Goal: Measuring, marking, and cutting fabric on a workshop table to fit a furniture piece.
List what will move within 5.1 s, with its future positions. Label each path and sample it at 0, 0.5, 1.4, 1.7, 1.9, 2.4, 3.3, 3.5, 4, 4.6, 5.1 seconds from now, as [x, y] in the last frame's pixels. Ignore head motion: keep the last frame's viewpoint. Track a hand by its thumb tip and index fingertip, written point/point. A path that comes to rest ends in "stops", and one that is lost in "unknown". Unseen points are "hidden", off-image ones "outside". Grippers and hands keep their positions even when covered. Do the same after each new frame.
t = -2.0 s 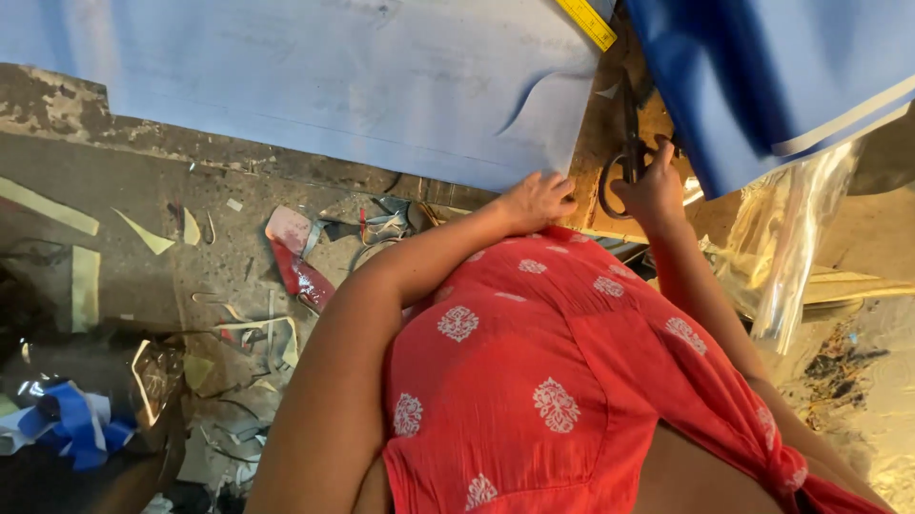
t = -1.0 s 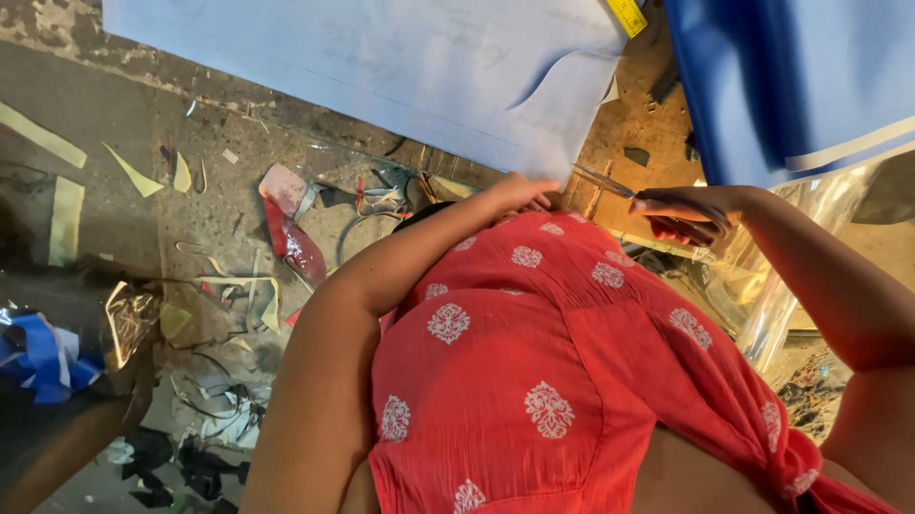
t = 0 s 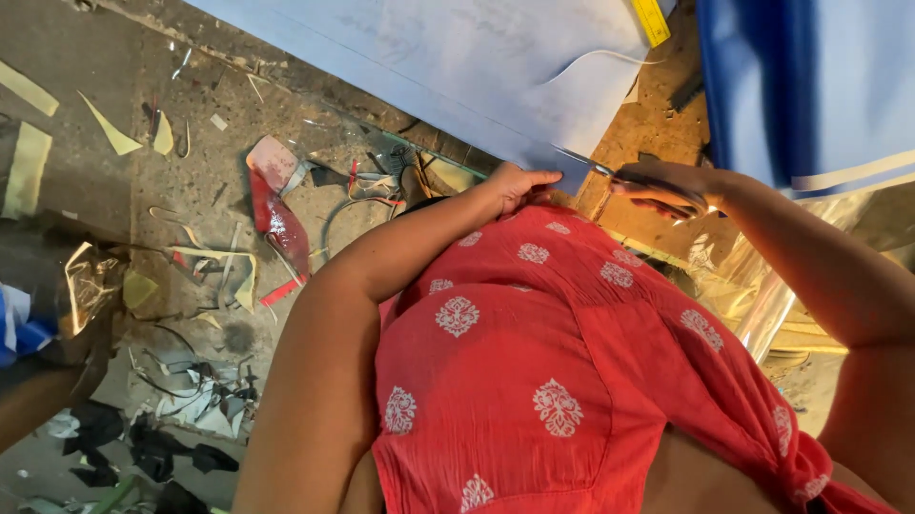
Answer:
black-handled scissors: [626, 178] [563, 152] [450, 103] [447, 109] [440, 101] [398, 75] [239, 43] [210, 32] outside [419, 38] [533, 105]
light blue fabric strip: hidden [545, 172] [504, 141] [488, 146] [454, 114] [421, 91] [371, 91] [354, 86] [300, 79] [394, 184] [418, 155]
left hand: [564, 180]/[552, 174] [568, 180]/[557, 160] [559, 223]/[542, 192] [444, 142]/[449, 144] [407, 83]/[403, 89] [421, 96]/[418, 104] [402, 146]/[402, 145] [397, 156]/[399, 153] [379, 178]/[365, 187] [313, 204]/[313, 212] [460, 200]/[463, 195]
right hand: [609, 189]/[629, 201] [548, 168]/[562, 174] [428, 109]/[451, 115] [435, 112]/[464, 125] [427, 110]/[458, 122] [384, 93]/[415, 97] [200, 66]/[256, 67] [173, 54]/[232, 56] [118, 16]/[171, 23] [413, 62]/[421, 31] outside

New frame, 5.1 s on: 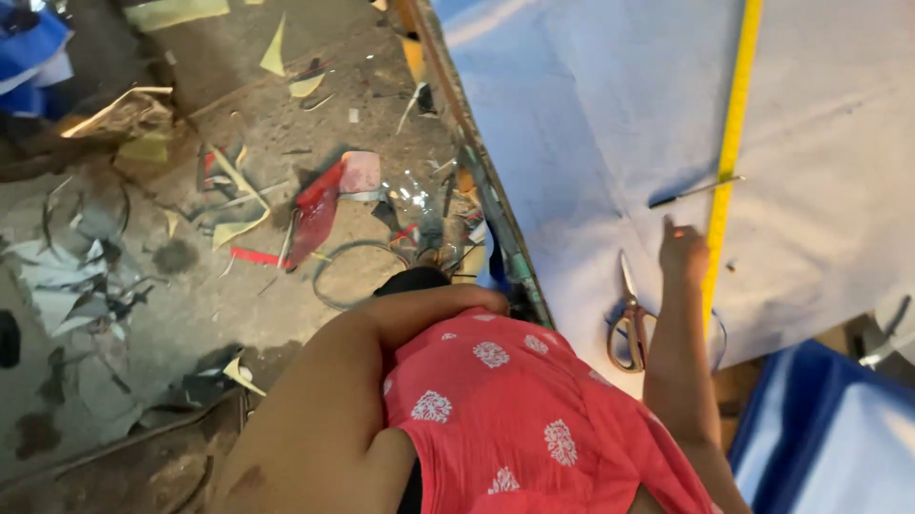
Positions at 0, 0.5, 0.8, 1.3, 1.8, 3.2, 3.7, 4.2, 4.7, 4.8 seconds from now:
long yellow ruler: [731, 150] outside [655, 4] outside outside outside outside outside outside outside
black pen: [695, 191] [731, 190] [754, 189] outside outside outside outside outside hidden hidden
light blue fabric strip: [493, 264] [456, 218] [456, 218] hidden hidden hidden hidden hidden hidden hidden
left hand: [517, 326]/[516, 323] [373, 227]/[350, 196] [208, 200]/[196, 208] [293, 34]/[297, 32] outside outside outside unknown
right hand: [665, 216]/[674, 233] [744, 205]/[755, 212] [704, 190]/[739, 219] outside outside outside outside outside outside [378, 14]/[339, 1]

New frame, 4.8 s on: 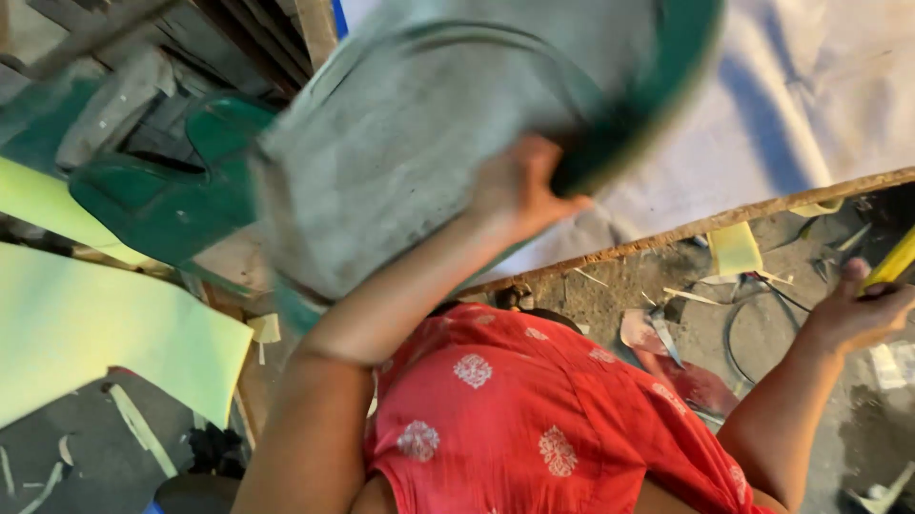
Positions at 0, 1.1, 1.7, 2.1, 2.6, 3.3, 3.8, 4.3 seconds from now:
long yellow ruler: [889, 266] [487, 86] [478, 71] [472, 70] [655, 48] [807, 232] [750, 276] [592, 212]
black pen: hidden [494, 48] [464, 34] [449, 30] [613, 112] [866, 240] [791, 182] [594, 146]
green seat cushion with wooden back: [457, 143] [461, 137] [461, 137] [461, 137] [445, 139] [448, 142] [245, 177] [216, 350]
left hand: [584, 213]/[550, 166] [268, 170]/[274, 166] [264, 161]/[269, 168] [258, 162]/[265, 175] [497, 227]/[506, 197] [519, 235]/[498, 206] [98, 127]/[111, 171] outside/[26, 427]
right hand: [866, 254]/[876, 291] [497, 79]/[533, 66] [469, 71]/[494, 54] [459, 71]/[482, 52] [613, 35]/[646, 40] [824, 238]/[817, 275] [753, 188]/[758, 230] [571, 156]/[586, 191]

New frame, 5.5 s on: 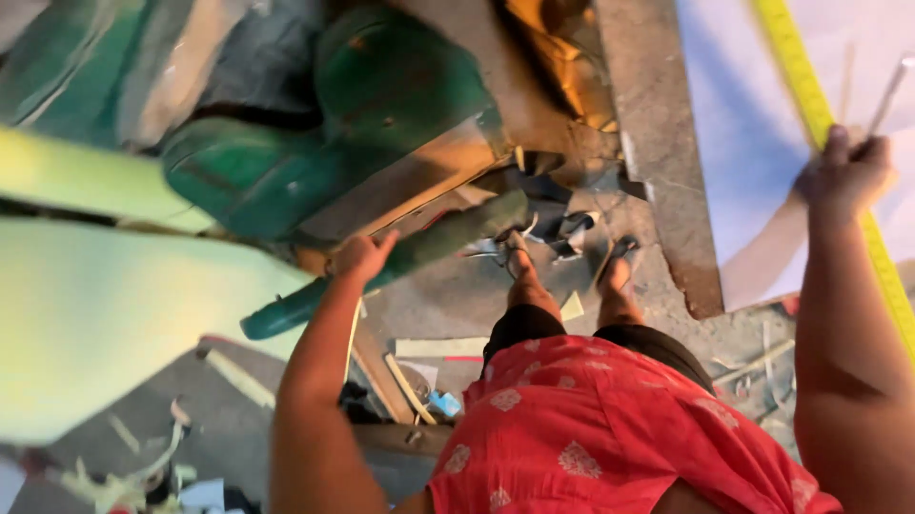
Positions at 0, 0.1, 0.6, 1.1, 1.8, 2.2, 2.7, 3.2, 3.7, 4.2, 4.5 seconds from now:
long yellow ruler: [841, 178] [848, 189] [881, 175] outside outside outside outside outside outside outside outside
black pen: [886, 100] [885, 101] outside outside outside outside outside outside outside outside outside
green seat cushion with wooden back: [386, 264] [383, 222] [411, 205] stops
left hand: [395, 232]/[378, 259] [384, 191]/[369, 218] [485, 202]/[484, 197] [671, 239]/[672, 227] [681, 238]/[671, 225] [687, 238]/[674, 228] [687, 237]/[675, 229] [679, 235]/[667, 226] [684, 240]/[656, 233] [681, 241]/[649, 239] [680, 244]/[649, 241]
right hand: [841, 120]/[849, 154] [836, 125]/[852, 158] outside outside outside outside outside [907, 161]/[900, 165] outside outside outside

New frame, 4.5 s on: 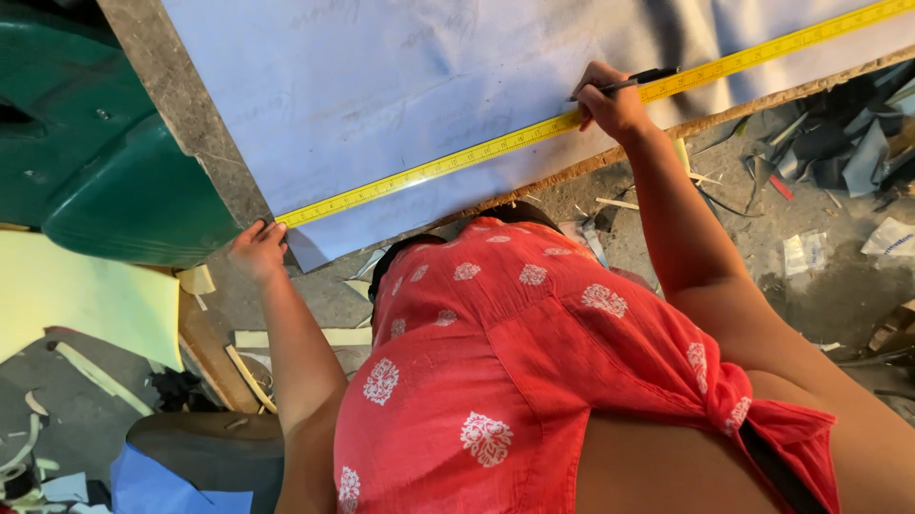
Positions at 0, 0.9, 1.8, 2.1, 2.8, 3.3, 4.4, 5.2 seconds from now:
long yellow ruler: [600, 109] [584, 110] [564, 123] [542, 129] [574, 110] [608, 91] [605, 82] outside
black pen: [625, 84] [658, 68] [592, 83] [594, 91] [697, 87] [715, 88] [708, 85] outside
left hand: [280, 224]/[262, 222] [295, 212]/[276, 209] [281, 225]/[265, 220] [281, 228]/[265, 220] [390, 182]/[383, 170] [404, 175]/[390, 174] [391, 174]/[383, 171] [194, 32]/[177, 20]
right hand: [583, 94]/[579, 99] [598, 60]/[614, 79] [542, 83]/[557, 105] [548, 83]/[563, 102] [693, 78]/[673, 64] [694, 69]/[689, 57] [687, 56]/[684, 54] outside

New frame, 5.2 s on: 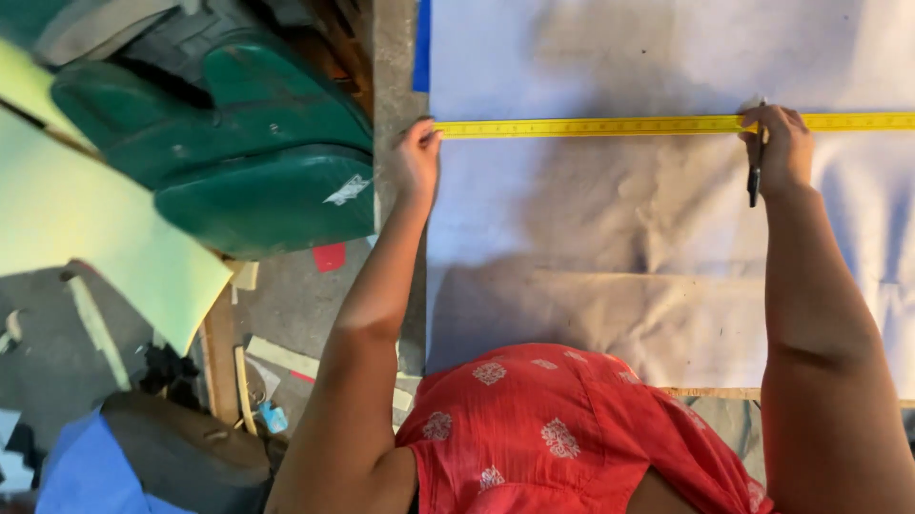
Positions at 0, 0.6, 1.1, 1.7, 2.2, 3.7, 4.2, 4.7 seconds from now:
long yellow ruler: [679, 126] [674, 118] [717, 115] [750, 124] [744, 122] [693, 319] [700, 305] [698, 327]
black pen: [756, 154] [625, 116] [631, 94] [823, 108] [804, 98] [703, 498] [704, 476] [711, 456]
left hand: [440, 133]/[433, 120] [428, 128]/[415, 119] stops
right hand: [753, 127]/[748, 123] [582, 103]/[585, 95] [592, 98]/[599, 101] [783, 99]/[784, 103] [775, 100]/[784, 100] [689, 436]/[700, 450] [692, 416]/[704, 430] [703, 414]/[713, 420]

